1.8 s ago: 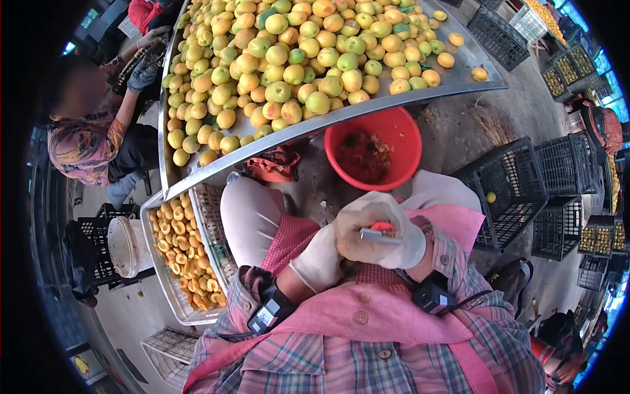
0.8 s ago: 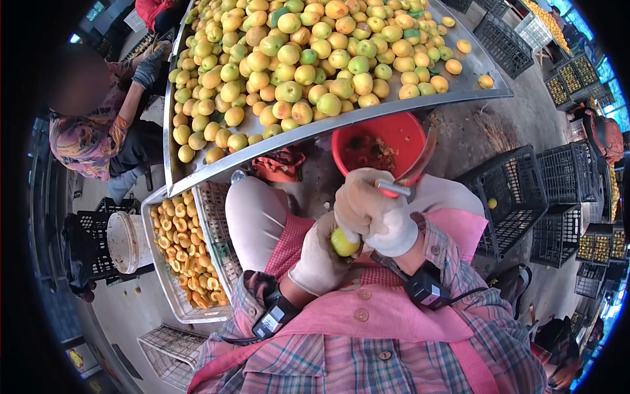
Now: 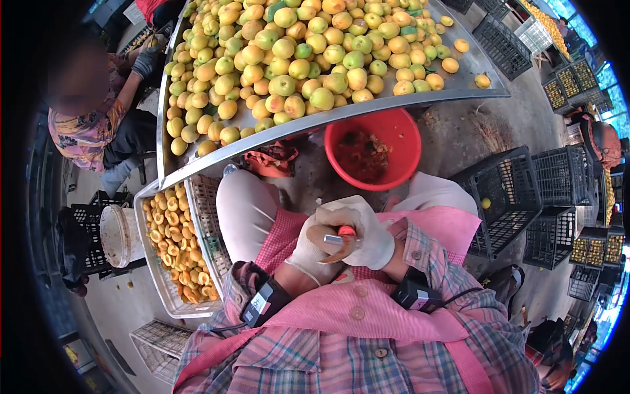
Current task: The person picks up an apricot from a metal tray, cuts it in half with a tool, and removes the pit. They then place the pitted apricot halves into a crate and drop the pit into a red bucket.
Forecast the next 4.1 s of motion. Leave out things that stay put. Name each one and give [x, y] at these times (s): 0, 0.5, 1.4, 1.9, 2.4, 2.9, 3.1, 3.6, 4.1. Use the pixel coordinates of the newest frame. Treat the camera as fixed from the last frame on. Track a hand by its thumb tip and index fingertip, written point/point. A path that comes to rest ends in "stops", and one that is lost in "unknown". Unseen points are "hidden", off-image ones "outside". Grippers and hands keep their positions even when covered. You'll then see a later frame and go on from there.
red-handled curved pitting knife: [342, 236] [408, 156] [385, 165] [380, 184] [391, 187] [409, 159] [428, 147] [374, 140] [162, 205]
yellow-green apricot: [333, 220] [329, 186] [352, 192] [361, 171] [364, 171] [358, 173] [361, 168] [271, 196] [198, 241]
yellow-green apricot half: hidden hidden hidden hidden hidden [388, 148] [399, 142] [342, 149] [127, 269]
left hand: [356, 243]/[364, 232] [340, 203]/[337, 170] [362, 210]/[357, 165] [373, 190]/[357, 156] [359, 187]/[362, 181] [349, 157]/[367, 153] [347, 155]/[367, 141] [258, 195]/[274, 174] [204, 251]/[196, 219]
right hand: [312, 241]/[331, 234] [391, 138]/[372, 143] [359, 171]/[343, 174] [346, 197]/[356, 143] [357, 185]/[360, 153] [376, 151]/[373, 132] [397, 139]/[385, 124] [353, 143]/[348, 130] [152, 237]/[152, 197]

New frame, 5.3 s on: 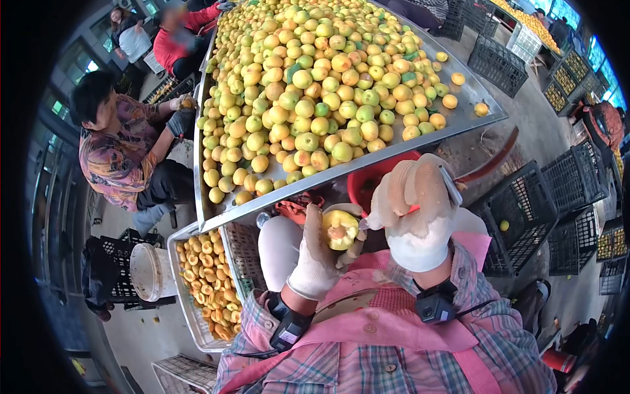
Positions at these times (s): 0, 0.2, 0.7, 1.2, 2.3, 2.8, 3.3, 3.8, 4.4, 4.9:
red-handled curved pitting knife: [448, 185] [447, 210] [417, 241] [443, 191] [432, 203] [407, 258] [408, 264] [347, 212] [326, 228] [392, 208]
yellow-green apricot: [340, 230] [350, 230] [356, 226] [353, 228] [360, 244] [362, 269] [359, 277] [316, 213] [302, 228] [226, 272]
left hand: [307, 205]/[355, 212] [316, 203]/[365, 214] [340, 215]/[360, 222] [369, 243]/[367, 217] [361, 235]/[377, 237] [369, 283]/[381, 234] [383, 290]/[391, 248] [316, 220]/[320, 209] [284, 228]/[302, 221] [215, 262]/[225, 267]
right hand: [412, 166]/[414, 198] [403, 202]/[399, 210] [359, 229]/[365, 221] [400, 186]/[413, 210] [398, 198]/[408, 224] [359, 277]/[361, 268] [367, 274]/[377, 276] [330, 206]/[320, 198] [310, 243]/[299, 221] [373, 212]/[370, 208]

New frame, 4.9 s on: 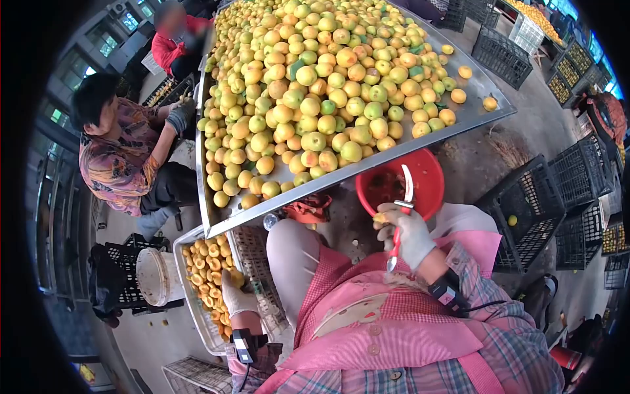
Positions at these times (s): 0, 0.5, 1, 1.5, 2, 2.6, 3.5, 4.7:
red-handled curved pitting knife: [405, 209] [417, 191] [433, 205] [462, 176] [457, 163] [455, 167] [431, 197] [443, 190]
orange-yellow apricot: hidden hidden hidden hidden [349, 55] [364, 71] [396, 169] [410, 173]
left hand: [223, 268]/[234, 272] [214, 279]/[214, 282] [286, 159]/[285, 152] [319, 93]/[310, 79] [357, 65]/[349, 45] [376, 80]/[362, 63] [406, 186]/[395, 162] [421, 186]/[407, 167]
right hand: [386, 213]/[382, 208] [407, 184]/[404, 181] [425, 195]/[418, 198] [460, 169]/[448, 173] [454, 157]/[444, 160] [457, 156]/[439, 158] [425, 208]/[431, 205] [441, 196]/[438, 203]

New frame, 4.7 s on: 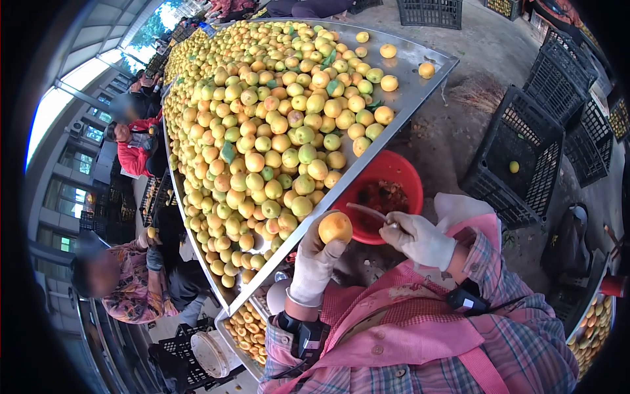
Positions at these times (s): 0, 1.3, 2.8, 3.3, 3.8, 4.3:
red-handled curved pitting knife: [385, 221] [353, 240] [348, 261] [353, 264] [353, 273] [351, 278]
orange-yellow apricot: [335, 229] [322, 233] [319, 255] [326, 258] [322, 268] [315, 276]
left hand: [341, 245]/[337, 216] [303, 239]/[333, 222] [324, 271]/[326, 239] [345, 275]/[322, 237] [338, 292]/[315, 242] [297, 295]/[318, 246]
right hand: [381, 231]/[387, 234] [351, 249]/[349, 211] [344, 269]/[338, 223] [346, 273]/[331, 232] [346, 280]/[327, 238] [344, 285]/[332, 236]

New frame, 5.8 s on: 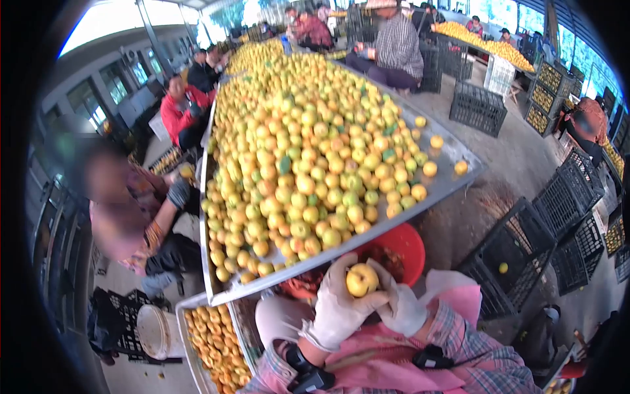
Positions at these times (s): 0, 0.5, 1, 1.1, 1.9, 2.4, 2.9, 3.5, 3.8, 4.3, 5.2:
red-handled curved pitting knife: hidden hidden hidden hidden [374, 305] [377, 315] [380, 309] [377, 304] [377, 303] [375, 302] [379, 317]
orange-yellow apricot: [361, 280] [356, 292] [342, 309] [343, 316] [355, 296] [358, 311] [364, 303] [358, 295] [360, 290] [358, 290] [361, 306]
left hand: [387, 297]/[356, 264] [373, 296]/[358, 288] [357, 313]/[349, 299] [354, 319]/[345, 305] [375, 309]/[353, 287] [374, 319]/[355, 301] [374, 316]/[365, 297] [371, 311]/[360, 283] [366, 308]/[363, 283] [373, 307]/[358, 279] [377, 316]/[358, 298]
right hand: [370, 299]/[375, 259] [355, 312]/[351, 276] [346, 329]/[333, 296] [346, 335]/[331, 303] [354, 315]/[352, 276] [362, 332]/[350, 295] [367, 327]/[354, 291] [362, 314]/[365, 273] [361, 310]/[367, 266] [364, 309]/[366, 265] [362, 328]/[352, 289]

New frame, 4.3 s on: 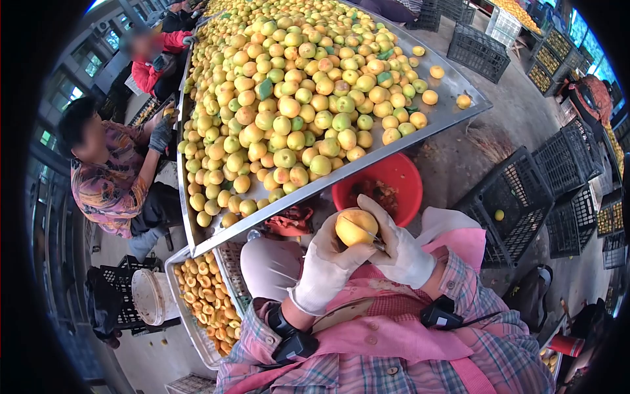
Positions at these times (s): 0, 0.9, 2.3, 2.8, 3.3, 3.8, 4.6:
red-handled curved pitting knife: [377, 243] [382, 261] [320, 262] [317, 276] [382, 214] [428, 238] [414, 205]
orange-yellow apricot: [356, 228] [359, 247] [231, 297] [220, 324] [299, 252] [350, 253] [366, 277]
left hand: [375, 250]/[355, 213] [378, 260]/[355, 237] [227, 298]/[231, 292] [223, 320]/[218, 316] [323, 266]/[308, 230] [378, 263]/[366, 238] [384, 298]/[384, 270]
right hand: [363, 252]/[365, 195] [360, 275]/[349, 226] [303, 255]/[293, 227] [310, 267]/[319, 284] [348, 189]/[356, 231] [370, 249]/[380, 246] [404, 186]/[405, 232]

